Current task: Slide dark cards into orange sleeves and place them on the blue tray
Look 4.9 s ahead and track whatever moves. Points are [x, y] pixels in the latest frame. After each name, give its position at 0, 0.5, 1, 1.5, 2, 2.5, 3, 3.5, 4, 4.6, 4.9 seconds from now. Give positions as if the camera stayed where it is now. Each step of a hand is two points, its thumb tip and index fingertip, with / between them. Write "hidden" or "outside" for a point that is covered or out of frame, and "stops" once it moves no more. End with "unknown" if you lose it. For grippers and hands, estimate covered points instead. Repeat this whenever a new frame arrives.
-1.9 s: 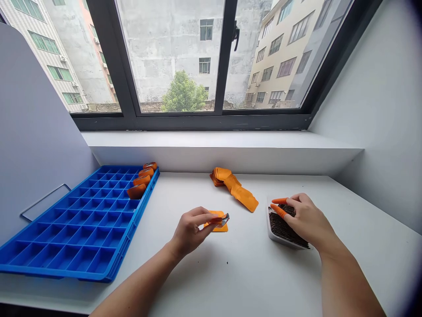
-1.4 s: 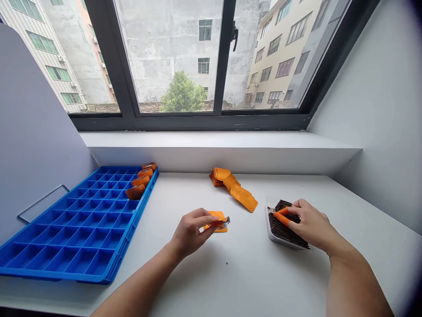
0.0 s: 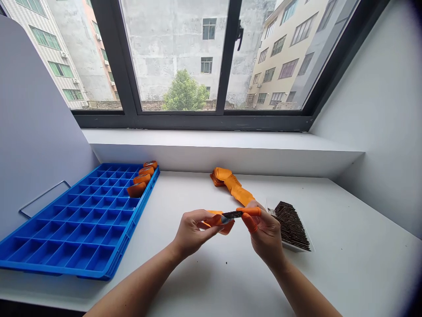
dark card: [232, 215] [234, 216] [235, 214] [236, 214] [234, 212] [239, 212] [237, 213] [235, 217] [234, 222] [225, 213] [223, 209]
left hand: [226, 226]/[224, 226] [226, 225]/[223, 226] [220, 218]/[223, 223] [217, 217]/[225, 219] [212, 215]/[218, 220] [213, 216]/[219, 221] [214, 218]/[219, 225] [214, 218]/[219, 225] [212, 215]/[218, 223] [209, 212]/[217, 219] [207, 211]/[216, 216]
right hand: [243, 213]/[236, 212] [244, 213]/[237, 213] [247, 213]/[240, 213] [247, 213]/[246, 221] [242, 211]/[242, 215] [249, 211]/[247, 219] [248, 212]/[245, 221] [244, 216]/[247, 227] [240, 220]/[243, 227] [231, 219]/[228, 209] [226, 222]/[229, 207]

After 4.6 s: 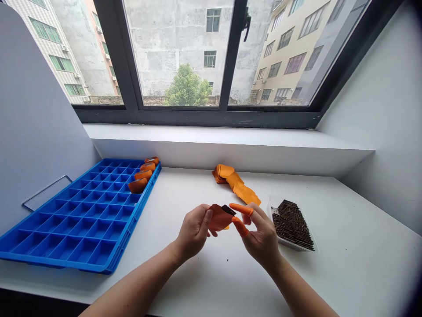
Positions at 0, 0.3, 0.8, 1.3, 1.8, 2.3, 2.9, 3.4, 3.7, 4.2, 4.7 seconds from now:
orange sleeve: [220, 218] [220, 215] [220, 214] [218, 216] [221, 217] [220, 217] [195, 213] [135, 183] [136, 185] stops
left hand: [211, 209]/[219, 216] [209, 208]/[218, 213] [210, 209]/[222, 210] [212, 214]/[222, 215] [220, 220]/[223, 220] [220, 227]/[223, 216] [194, 209]/[196, 211] [133, 180]/[133, 180] [136, 181]/[138, 182] [138, 185]/[136, 188] [139, 184]/[138, 185]
right hand: [234, 217]/[231, 207] [228, 219]/[232, 205] [231, 222]/[234, 208] [229, 222]/[224, 216] [231, 220]/[230, 208] [227, 219]/[225, 215] [227, 223]/[232, 204] [233, 222]/[236, 202] [232, 222]/[233, 204] [231, 223]/[229, 204] [231, 218]/[233, 200]

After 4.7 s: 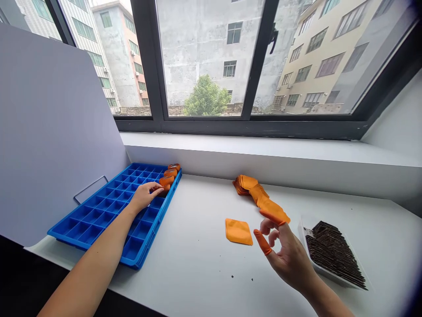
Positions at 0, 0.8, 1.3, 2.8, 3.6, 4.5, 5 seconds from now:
orange sleeve: [238, 232] [238, 232] [238, 232] [247, 230] [255, 254] [239, 222] [238, 222]
left hand: [164, 188]/[162, 189] [162, 188]/[162, 188] [213, 200]/[219, 196] [240, 229]/[244, 232] [255, 266]/[255, 254] [237, 224]/[243, 228] [235, 222]/[241, 226]
right hand: [257, 232]/[259, 213] [263, 223]/[259, 224] [266, 222]/[268, 237] [252, 232]/[253, 238] [246, 252]/[265, 257] [323, 242]/[323, 235] [315, 242]/[313, 242]

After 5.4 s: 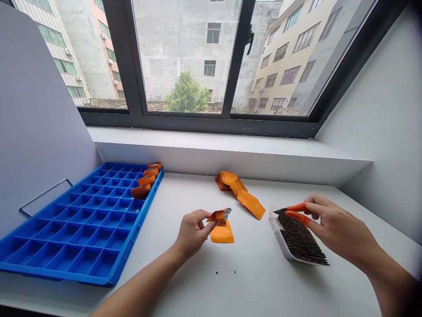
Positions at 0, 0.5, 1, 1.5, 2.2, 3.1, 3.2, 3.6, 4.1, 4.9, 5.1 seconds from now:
orange sleeve: [220, 217] [218, 217] [221, 221] [223, 224] [218, 216] [220, 220] [220, 220] [221, 220] [222, 223] stops
dark card: [282, 213] [234, 207] [236, 213] [236, 219] [227, 206] [228, 210] [228, 210] [228, 211] stops
left hand: [218, 220]/[220, 220] [220, 222]/[219, 223] [225, 227]/[222, 229] [228, 230]/[223, 231] [222, 221]/[217, 222] [225, 225]/[218, 226] [226, 226]/[217, 227] [226, 227]/[216, 228] [228, 230]/[216, 230] [228, 237]/[223, 236] [225, 235]/[220, 234]
right hand: [290, 211]/[292, 214] [243, 207]/[240, 206] [246, 210]/[240, 209] [242, 214]/[232, 211] [232, 218]/[232, 212] [233, 216]/[233, 221] [233, 216]/[233, 220] [232, 217]/[233, 218] [232, 216]/[232, 216] [232, 219]/[236, 222] [234, 219]/[235, 221]

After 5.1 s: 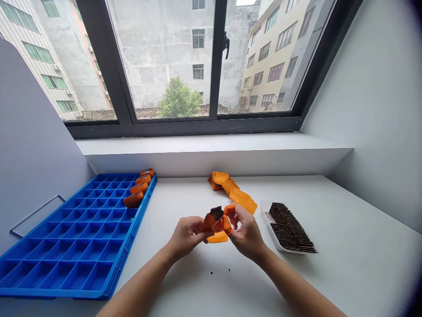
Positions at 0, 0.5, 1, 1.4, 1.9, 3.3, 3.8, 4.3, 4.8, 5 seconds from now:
orange sleeve: [214, 225] [213, 222] [213, 219] [213, 215] [211, 217] [212, 224] [212, 226] stops
left hand: [216, 234]/[211, 234] [212, 230]/[207, 232] [211, 225]/[208, 225] [203, 216]/[209, 211] [201, 216]/[209, 210] [205, 220]/[207, 224] [207, 222]/[204, 226] [206, 219]/[202, 226] [207, 223]/[206, 228] [207, 223]/[207, 227]
right hand: [223, 217]/[224, 219] [224, 217]/[225, 218] [225, 216]/[226, 216] [224, 215]/[225, 216] [222, 216]/[223, 218] [218, 224]/[214, 222] [219, 227]/[213, 225] [216, 224]/[214, 211] [216, 222]/[217, 224] [217, 222]/[216, 222]

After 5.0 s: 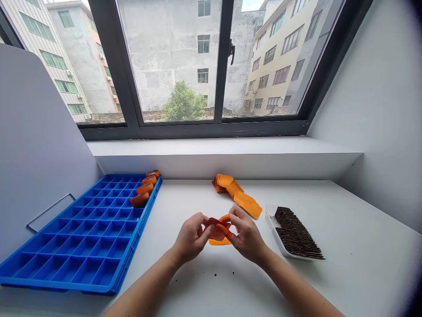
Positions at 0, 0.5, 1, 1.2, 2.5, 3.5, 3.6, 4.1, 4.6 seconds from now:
orange sleeve: [217, 229] [216, 225] [217, 229] [217, 230] [216, 232] [141, 198] stops
left hand: [212, 225]/[212, 229] [210, 222]/[213, 222] [209, 220]/[210, 220] [210, 221]/[210, 222] [212, 228]/[214, 230] [137, 198]/[135, 198] [137, 196]/[135, 199] [138, 200]/[137, 201] [137, 201]/[136, 201]
right hand: [221, 224]/[220, 224] [222, 221]/[224, 224] [221, 226]/[224, 228] [222, 225]/[223, 230] [223, 219]/[222, 217] [231, 215]/[227, 218] [228, 216]/[225, 220] [224, 220]/[221, 223] [221, 224]/[218, 224]

